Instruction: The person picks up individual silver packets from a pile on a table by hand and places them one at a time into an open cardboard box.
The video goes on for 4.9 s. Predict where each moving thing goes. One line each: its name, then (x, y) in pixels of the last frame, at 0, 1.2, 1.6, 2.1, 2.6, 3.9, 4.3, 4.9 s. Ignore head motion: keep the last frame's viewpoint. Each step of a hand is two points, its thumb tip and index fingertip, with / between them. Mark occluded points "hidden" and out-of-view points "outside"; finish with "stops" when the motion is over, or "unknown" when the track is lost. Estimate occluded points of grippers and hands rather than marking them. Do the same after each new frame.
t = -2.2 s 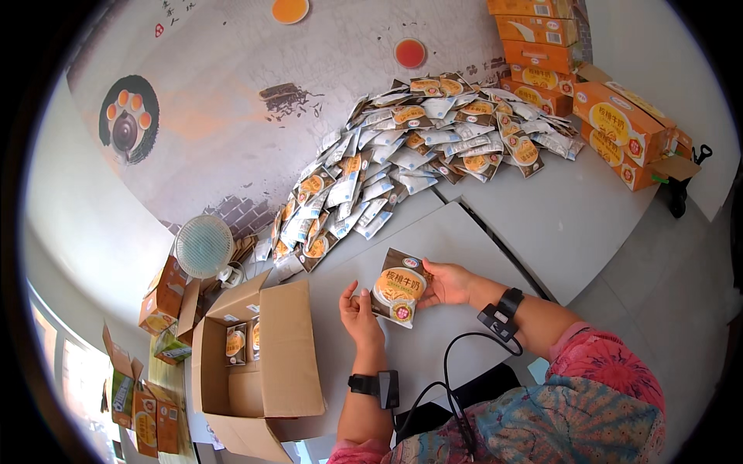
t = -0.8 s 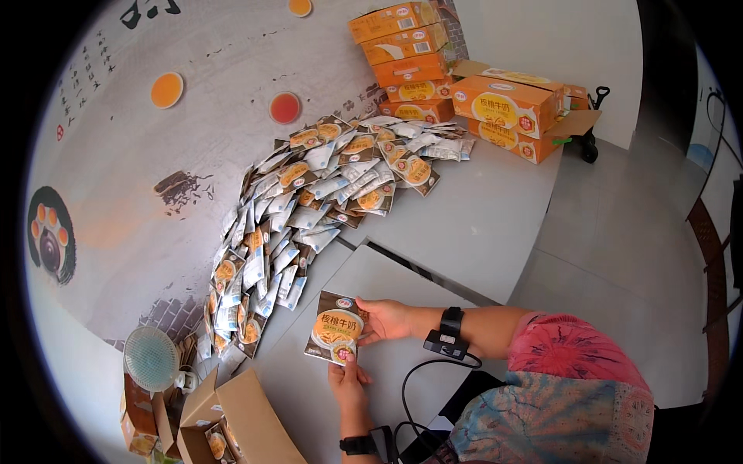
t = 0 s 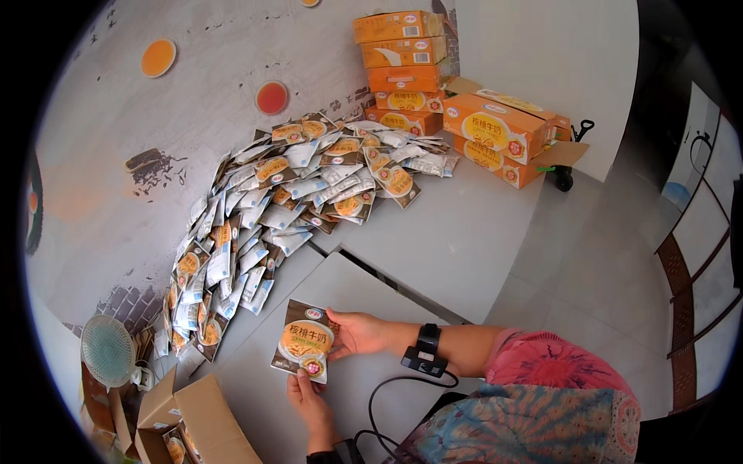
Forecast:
left hand: (298, 370)/(311, 376) (276, 367)/(293, 369) (275, 369)/(289, 369) (293, 365)/(309, 369) (297, 365)/(311, 370) (303, 364)/(310, 371) stops
right hand: (327, 308)/(312, 325) (320, 310)/(309, 329) (318, 336)/(308, 335) (321, 338)/(309, 336) (322, 350)/(308, 340) stops

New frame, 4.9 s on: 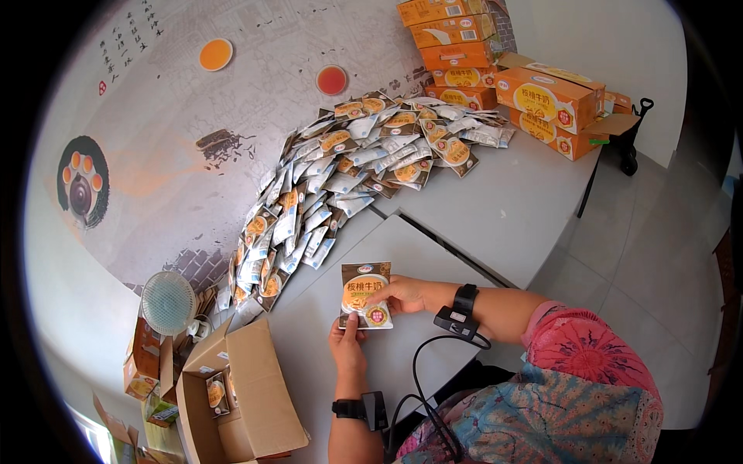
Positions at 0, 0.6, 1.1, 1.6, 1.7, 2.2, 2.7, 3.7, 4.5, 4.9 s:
walnut milk packet: (366, 296) (366, 295) (366, 296) (366, 294) (366, 294) (368, 294) (369, 293) (369, 307) (369, 313) (369, 315)
left hand: (352, 314)/(357, 321) (353, 314)/(357, 320) (352, 314)/(356, 319) (354, 313)/(358, 320) (354, 314)/(359, 320) (356, 314)/(360, 320) (359, 313)/(363, 319) (368, 317)/(363, 309) (360, 318)/(361, 309) (362, 318)/(362, 310)
right hand: (369, 301)/(361, 293) (369, 301)/(362, 293) (369, 301)/(361, 293) (370, 302)/(361, 292) (370, 301)/(361, 291) (368, 293)/(360, 289) (368, 292)/(360, 288) (366, 308)/(360, 302) (372, 314)/(362, 306) (372, 318)/(360, 308)

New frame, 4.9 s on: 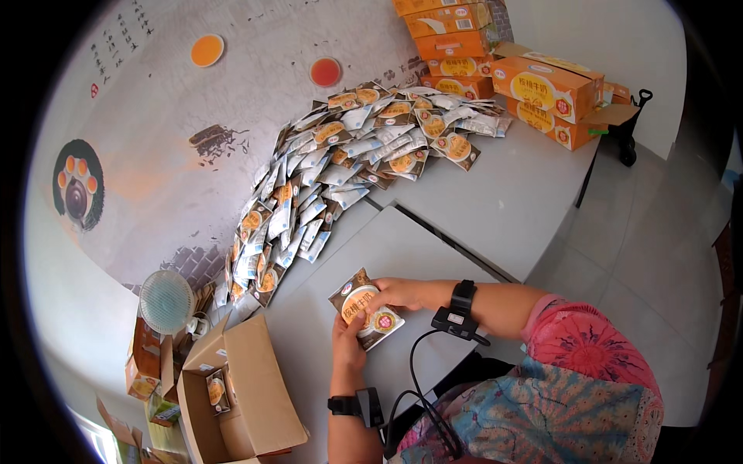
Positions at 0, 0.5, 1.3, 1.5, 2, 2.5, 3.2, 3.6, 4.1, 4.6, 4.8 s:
right hand: (369, 311)/(357, 302) (370, 310)/(359, 303) (372, 309)/(361, 303) (371, 309)/(360, 303) (373, 309)/(360, 303) (372, 309)/(361, 302) (370, 307)/(360, 303) (360, 299)/(358, 300) stops

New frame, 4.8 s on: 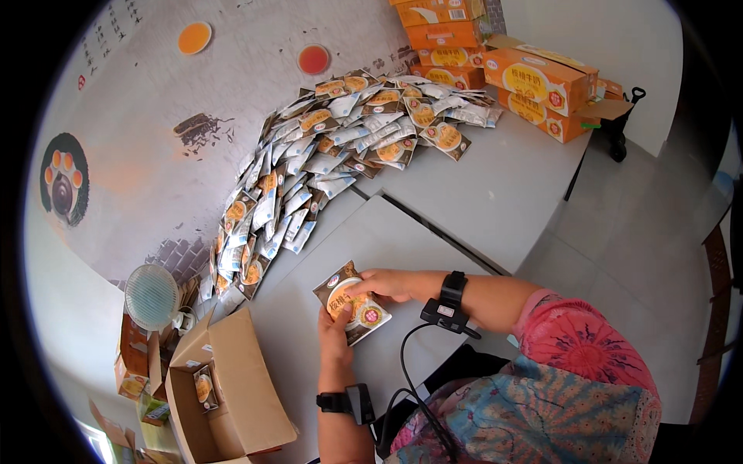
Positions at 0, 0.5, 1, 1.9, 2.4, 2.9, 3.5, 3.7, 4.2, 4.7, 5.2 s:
walnut milk packet: (351, 302) (350, 302) (348, 301) (181, 391) (230, 417) hidden hidden hidden (236, 424) stops
walnut milk packet: (315, 119) (315, 119) (315, 119) (315, 119) (315, 119) (315, 119) (315, 119) (315, 119) (315, 119) (311, 124) (302, 158)
left hand: (346, 305)/(341, 296) (346, 305)/(342, 296) (346, 303)/(344, 294) (188, 386)/(174, 373) (240, 415)/(232, 406) (243, 417)/(239, 417) (319, 298)/(322, 289) (339, 295)/(342, 288) (339, 295)/(343, 288) (342, 296)/(347, 290) (337, 293)/(343, 288)
right hand: (347, 292)/(347, 292) (352, 306)/(345, 298) (348, 285)/(343, 291) (357, 241)/(349, 262) (360, 238)/(351, 258) (364, 240)/(355, 259) (356, 246)/(349, 266) (358, 244)/(349, 263) (326, 188)/(323, 204) (323, 125)/(321, 139) (325, 151)/(326, 157)

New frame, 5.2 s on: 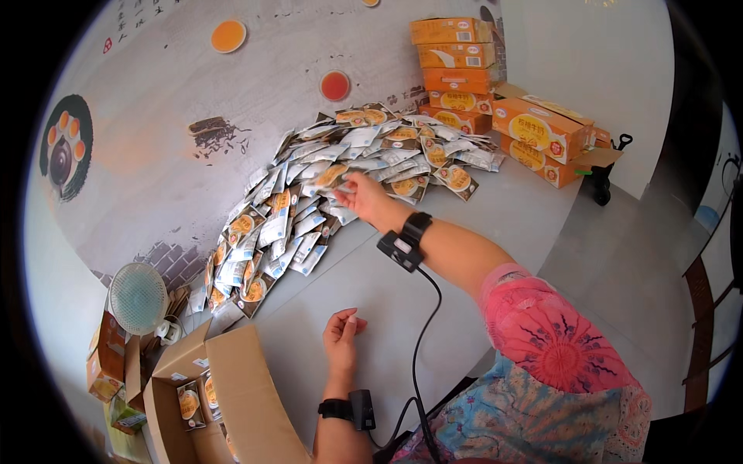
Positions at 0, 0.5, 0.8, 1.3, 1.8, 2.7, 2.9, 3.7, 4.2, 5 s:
walnut milk packet: (330, 177) (390, 316) (390, 312) (365, 304) (367, 303) (373, 292) (354, 307) (344, 315) (359, 305) (193, 401)
left hand: (352, 315)/(357, 311) (302, 319)/(342, 308) (331, 326)/(347, 315) (350, 320)/(341, 312) (359, 319)/(343, 314) (349, 317)/(362, 316) (343, 315)/(358, 314) (348, 308)/(356, 305) (347, 315)/(347, 305) (186, 392)/(188, 369)
right hand: (348, 175)/(348, 181) (367, 283)/(362, 290) (365, 268)/(355, 290) (355, 311)/(351, 303) (355, 319)/(355, 302) (386, 259)/(375, 262) (385, 262)/(370, 266) (385, 259)/(366, 270) (377, 264)/(358, 273) (381, 251)/(353, 274)

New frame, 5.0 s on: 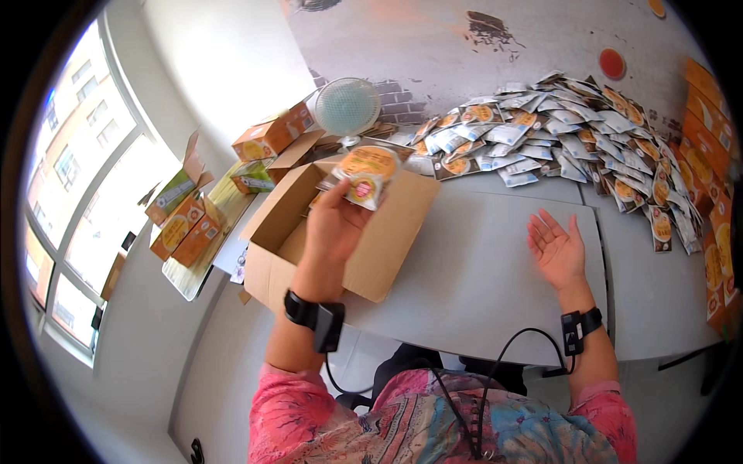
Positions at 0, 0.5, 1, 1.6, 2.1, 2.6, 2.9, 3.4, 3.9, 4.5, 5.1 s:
walnut milk packet: (365, 174) (290, 224) (305, 230) (298, 239) (304, 245) hidden hidden hidden hidden hidden hidden
left hand: (345, 180)/(361, 169) (277, 219)/(284, 219) (284, 217)/(284, 218) (298, 219)/(296, 226) (308, 230)/(305, 232) (308, 211)/(307, 209) (316, 215)/(317, 197) (366, 146)/(368, 134) (520, 223)/(521, 223) (521, 234)/(525, 232) (515, 234)/(520, 231)
right hand: (574, 214)/(541, 212) (571, 212)/(543, 210) (579, 217)/(554, 214) (572, 215)/(548, 213) (572, 217)/(550, 214) (562, 219)/(538, 217) (562, 218)/(536, 217) (560, 214)/(534, 213) (583, 208)/(561, 204) (648, 204)/(653, 210) (642, 237)/(665, 223)

